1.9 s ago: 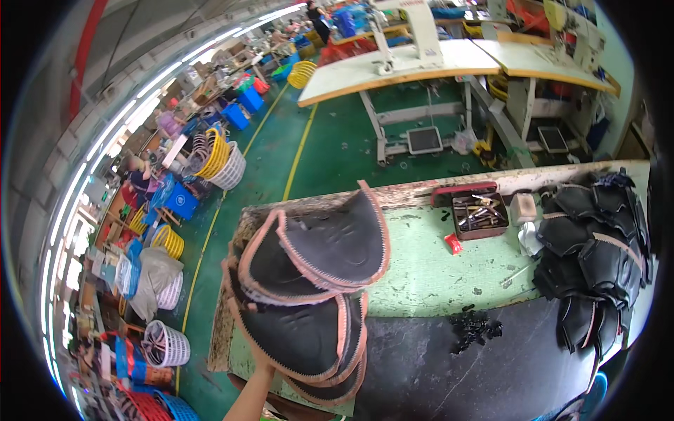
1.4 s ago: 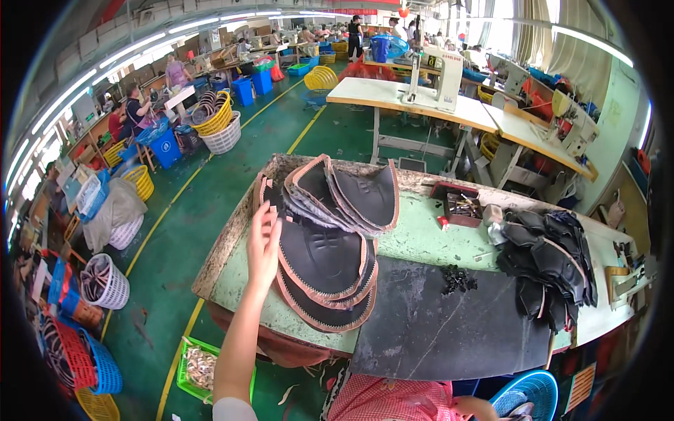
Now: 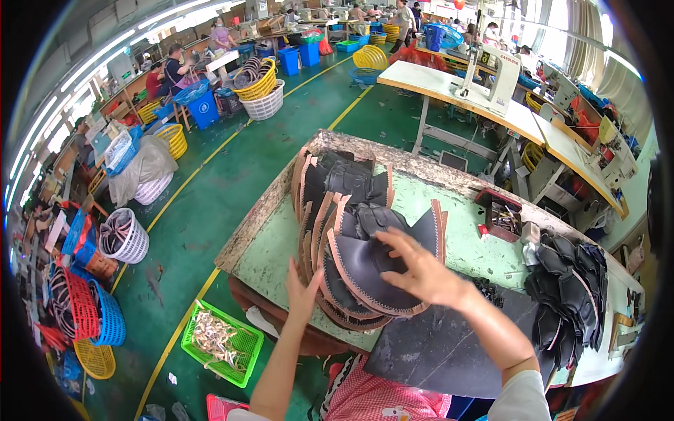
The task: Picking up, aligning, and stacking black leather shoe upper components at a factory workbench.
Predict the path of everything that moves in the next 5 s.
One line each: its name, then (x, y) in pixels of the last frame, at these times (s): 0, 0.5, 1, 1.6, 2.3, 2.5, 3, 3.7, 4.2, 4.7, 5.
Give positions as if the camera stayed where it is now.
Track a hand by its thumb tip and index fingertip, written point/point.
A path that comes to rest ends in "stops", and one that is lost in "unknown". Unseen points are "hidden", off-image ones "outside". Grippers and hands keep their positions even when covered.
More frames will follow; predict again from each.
stack of black shoe uppers with tan trim: (353, 263) (376, 236) (357, 207) (368, 201) (439, 231) (443, 222) (449, 202) (434, 207) (476, 227) (475, 222) (477, 220)
small bunch of black shoe uppers: (384, 258) (407, 263) (391, 216) (399, 223) hidden hidden hidden hidden hidden hidden hidden
left hand: (324, 272)/(294, 255) (363, 233)/(344, 203) (292, 177)/(302, 181) (360, 137)/(362, 129) (488, 211)/(488, 220) (477, 194)/(477, 203) (402, 128)/(409, 128) (394, 184)/(389, 188) (465, 199)/(452, 157) (459, 247)/(472, 217) (467, 247)/(481, 217)
right hand: (390, 279)/(387, 232) (403, 280)/(433, 223) (388, 224)/(417, 189) (390, 228)/(417, 213) (432, 248)/(411, 247) (441, 228)/(413, 229) (439, 205)/(391, 223) (502, 215)/(501, 218) (516, 276)/(521, 269) (572, 322)/(584, 300) (548, 316)/(565, 283)

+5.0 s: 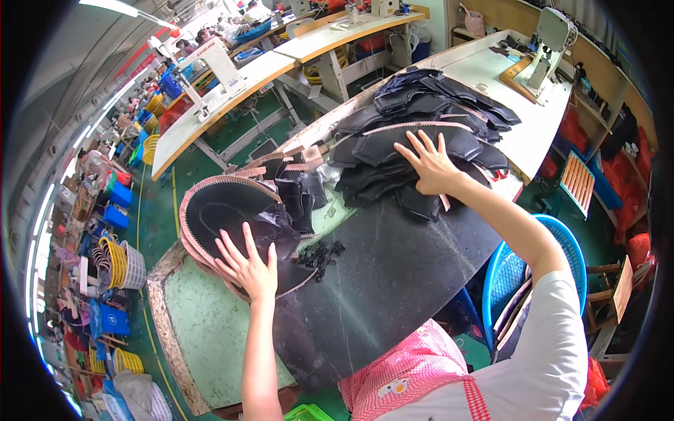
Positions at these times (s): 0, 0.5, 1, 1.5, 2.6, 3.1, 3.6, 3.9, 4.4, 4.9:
stack of black shoe uppers with tan trim: (251, 223) (259, 257) stops
stack of black leather side panels: (405, 149) (307, 253) (227, 365) (237, 343) (228, 368) stops
small black zipper slider: hidden hidden hidden (325, 269) (338, 305) (321, 311) (321, 319) (327, 319) stops
left hand: (270, 246)/(244, 224) (222, 305)/(230, 285) (217, 380)/(205, 363) (240, 320)/(211, 294) (321, 328)/(310, 316) (321, 326)/(316, 322) (317, 326)/(314, 320) (323, 325)/(320, 319) stops
right hand: (422, 177)/(398, 141) (369, 204)/(322, 196) (257, 366)/(233, 366) (334, 276)/(330, 271) (336, 310)/(334, 306) (325, 315)/(324, 308) (336, 325)/(322, 310) (331, 315)/(330, 313) (327, 316)/(339, 316) (325, 315)/(336, 314)

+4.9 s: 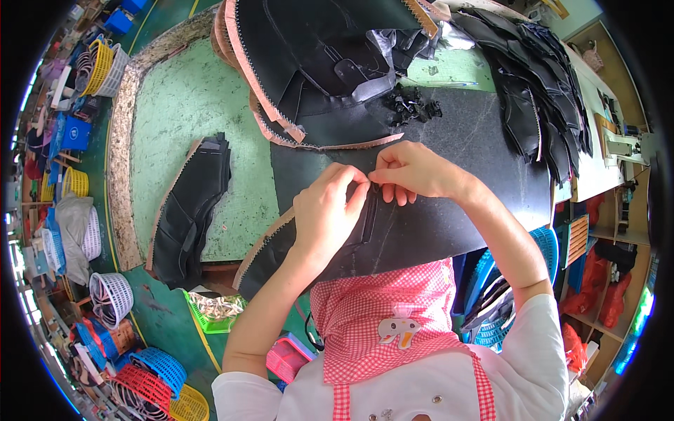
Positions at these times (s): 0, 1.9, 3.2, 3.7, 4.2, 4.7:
left hand: (364, 185)/(357, 181) (366, 173)/(359, 174) (368, 169)/(363, 170) (369, 166)/(367, 172) (367, 170)/(365, 174) (359, 167)/(360, 168)
right hand: (373, 180)/(384, 186) (382, 189)/(388, 188) (384, 190)/(384, 180) (380, 181)/(381, 173) (378, 170)/(382, 179) (380, 190)/(376, 182)

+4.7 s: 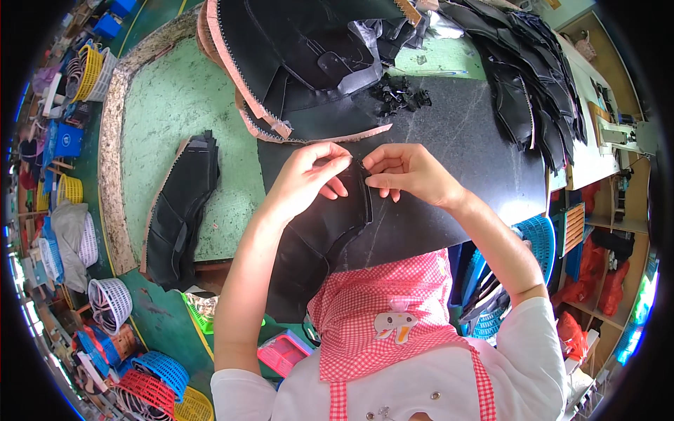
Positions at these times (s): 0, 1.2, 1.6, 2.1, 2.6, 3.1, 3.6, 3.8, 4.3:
black leather side panel with zipper: (318, 232) (323, 230) (326, 230) (325, 235) (337, 221) stops
black shoe upper with tan trim: (301, 47) (301, 47) (301, 47) (347, 34) (483, 135) (489, 129) (493, 137) (495, 133) (500, 135)
black shoe upper with tan trim: hidden hidden hidden (342, 44) (477, 136) (496, 123) stops
left hand: (347, 159)/(349, 161) (352, 158)/(351, 162) (356, 164)/(351, 166) (354, 168)/(350, 167) (353, 167)/(347, 167) (391, 164)/(392, 155) (462, 151)/(460, 141) (461, 148)/(453, 139) (462, 156)/(456, 151)
right hand: (370, 181)/(366, 174) (371, 182)/(371, 168) (365, 168)/(373, 170) (397, 70)/(403, 57) (496, 197)/(508, 204) (454, 146)/(455, 119) (481, 132)/(488, 109) (488, 145)/(501, 104) (488, 156)/(501, 112)

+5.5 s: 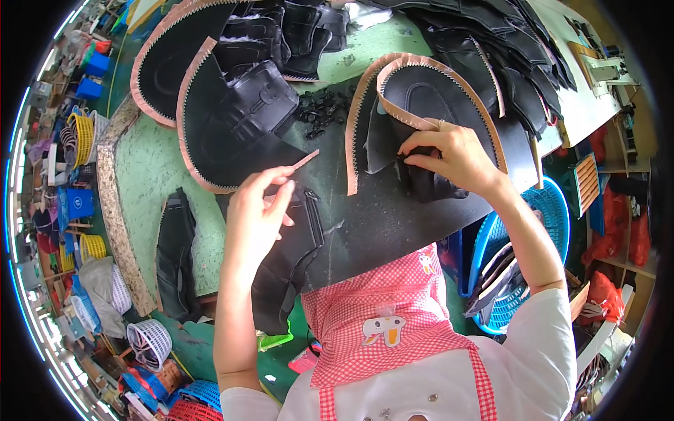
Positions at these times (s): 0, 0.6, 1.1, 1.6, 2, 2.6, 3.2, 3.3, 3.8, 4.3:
black leather side panel with zipper: (284, 253) (326, 241) (336, 232) (331, 234) (331, 236) (326, 239) (328, 240) (328, 241) (327, 240) (322, 239)
small black zipper slider: hidden (376, 165) (370, 166) (364, 166) (361, 169) (360, 180) (357, 186) (358, 186) (362, 183) (366, 180)
black shoe upper with tan trim: (437, 121) (425, 126) (424, 129) (420, 129) (418, 129) (415, 131) (409, 132) (409, 133) (409, 133) (414, 132)
left hand: (297, 188)/(295, 173) (361, 157)/(364, 157) (365, 156)/(370, 155) (358, 154)/(364, 159) (354, 156)/(359, 161) (357, 167)/(359, 172) (353, 168)/(358, 172) (352, 172)/(357, 175) (353, 176)/(361, 174) (359, 168)/(362, 168)
right hand: (412, 161)/(408, 151) (404, 169)/(404, 158) (398, 174)/(399, 165) (391, 178)/(394, 169) (382, 179)/(387, 171) (379, 177)/(381, 172) (376, 184)/(376, 178) (375, 184)/(376, 181) (384, 186)/(381, 178) (391, 180)/(389, 168)

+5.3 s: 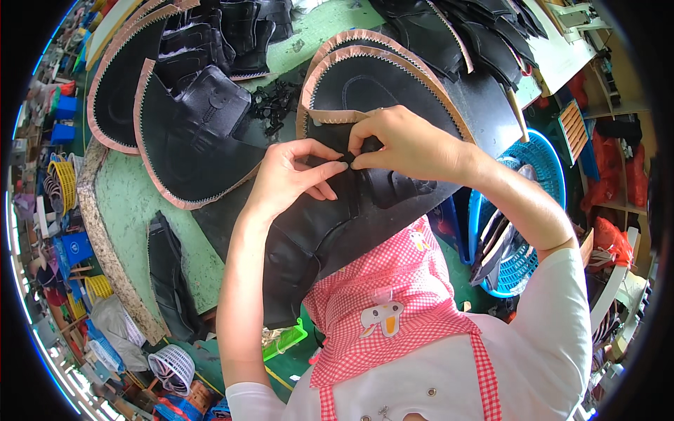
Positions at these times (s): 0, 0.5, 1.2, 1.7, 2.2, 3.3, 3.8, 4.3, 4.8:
black leather side panel with zipper: (300, 237) (300, 237) (310, 231) (318, 230) (323, 234) (480, 246) (486, 252) stops
small black zipper slider: hidden hidden hidden (360, 169) (376, 221) hidden hidden hidden hidden
black shoe upper with tan trim: (384, 111) (385, 110) (386, 105) (391, 110) (396, 127) (544, 201) (517, 205) stops
black shoe upper with tan trim: (360, 92) (360, 92) (360, 92) (360, 92) (360, 92) (360, 92) (368, 103) (374, 95) (374, 95)
black leather side panel with zipper: hidden hidden hidden hidden hidden (170, 280) (170, 280) (177, 270) (169, 251)
small black zipper slider: hidden hidden hidden hidden hidden hidden hidden (271, 130) (286, 119)
left hand: (339, 167)/(338, 159) (340, 165)/(339, 159) (350, 145)/(348, 149) (353, 145)/(355, 147) (355, 139)/(348, 138) (390, 129)/(396, 119) (170, 156)/(165, 138) (180, 249)/(161, 238) (181, 210)/(155, 188)
right hand: (357, 162)/(356, 152) (359, 163)/(358, 152) (371, 165)/(360, 146) (371, 169)/(370, 159) (387, 233)/(385, 224) (550, 218)/(553, 212) (442, 139)/(437, 130) (291, 134)/(275, 125) (296, 122)/(291, 115)

